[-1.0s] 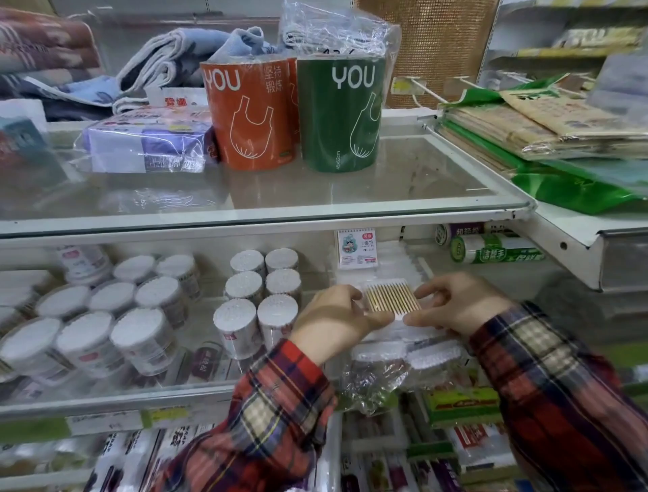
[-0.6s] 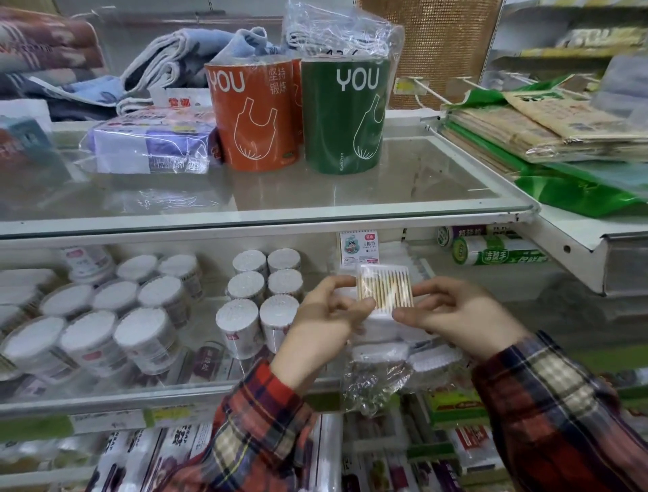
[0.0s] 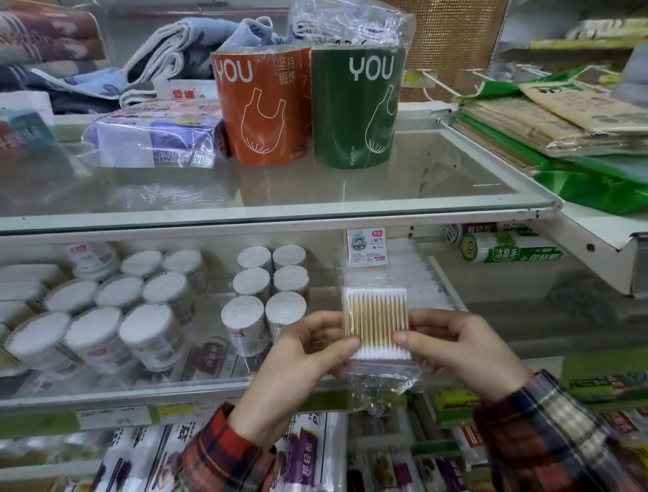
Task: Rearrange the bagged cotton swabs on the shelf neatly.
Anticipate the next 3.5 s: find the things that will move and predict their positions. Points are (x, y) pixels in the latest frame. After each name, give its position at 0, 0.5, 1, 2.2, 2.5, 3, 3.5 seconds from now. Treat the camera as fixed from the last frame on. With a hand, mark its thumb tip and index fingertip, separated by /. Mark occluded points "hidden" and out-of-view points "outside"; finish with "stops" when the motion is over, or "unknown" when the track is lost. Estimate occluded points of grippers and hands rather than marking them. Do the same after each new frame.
small bag of cotton swabs: (376, 323) (389, 298) (380, 332) (371, 256) stops
left hand: (357, 344)/(358, 322) (327, 293)/(342, 300) (352, 324)/(363, 344) (356, 252)/(351, 249) (357, 255)/(352, 256) (357, 250)/(353, 249) (354, 249)/(349, 248)
right hand: (398, 345)/(393, 327) (415, 326)/(411, 293) (397, 327)/(392, 310) (382, 263)/(382, 250) stops

